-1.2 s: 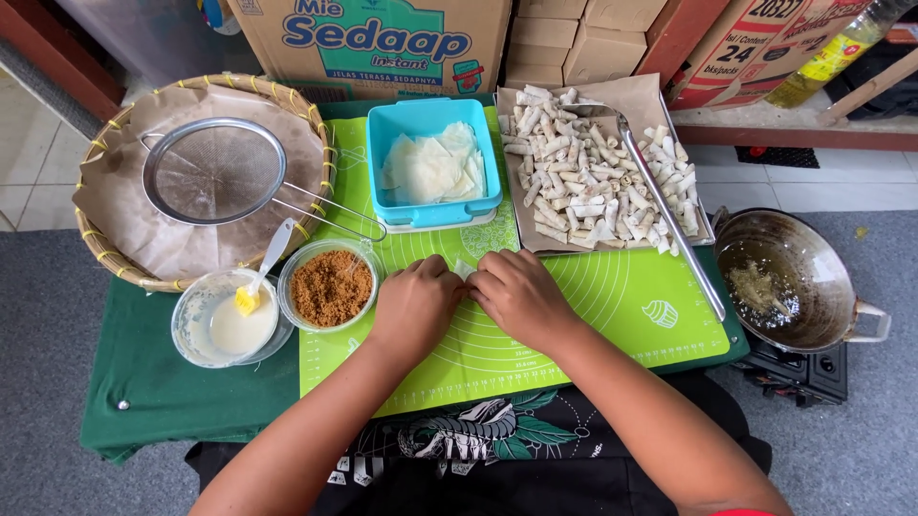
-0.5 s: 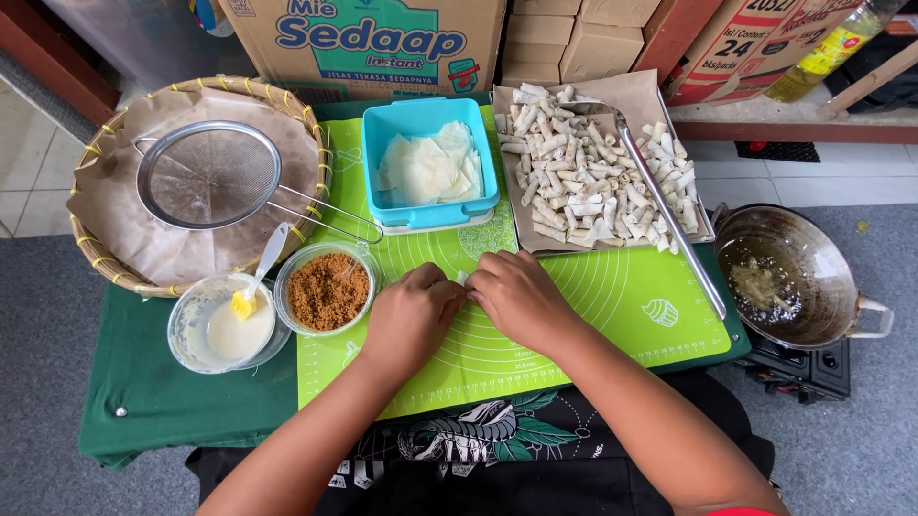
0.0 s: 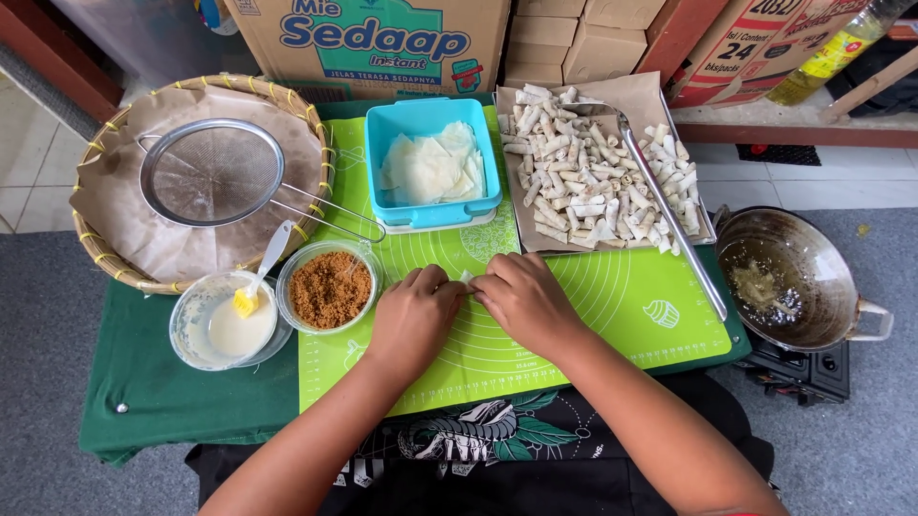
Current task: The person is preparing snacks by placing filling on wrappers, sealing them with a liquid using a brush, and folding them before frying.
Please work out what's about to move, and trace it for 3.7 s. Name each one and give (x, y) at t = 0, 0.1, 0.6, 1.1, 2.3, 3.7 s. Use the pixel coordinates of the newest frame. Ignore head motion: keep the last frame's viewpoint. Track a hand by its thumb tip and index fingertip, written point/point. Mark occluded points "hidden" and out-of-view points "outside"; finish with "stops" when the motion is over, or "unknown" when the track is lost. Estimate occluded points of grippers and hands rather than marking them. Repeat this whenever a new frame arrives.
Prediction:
small white spring roll wrapper with filling: (468, 282) (468, 283) (470, 290) (471, 285) (497, 286) (536, 280)
left hand: (455, 296)/(457, 296) (457, 296)/(457, 295) (455, 299)/(455, 300) (462, 286)/(456, 290) (490, 294)/(492, 277) (535, 283)/(532, 274)
right hand: (477, 295)/(479, 291) (477, 293)/(478, 290) (478, 297)/(478, 294) (480, 282)/(483, 286) (512, 277)/(511, 288) (542, 288)/(545, 274)

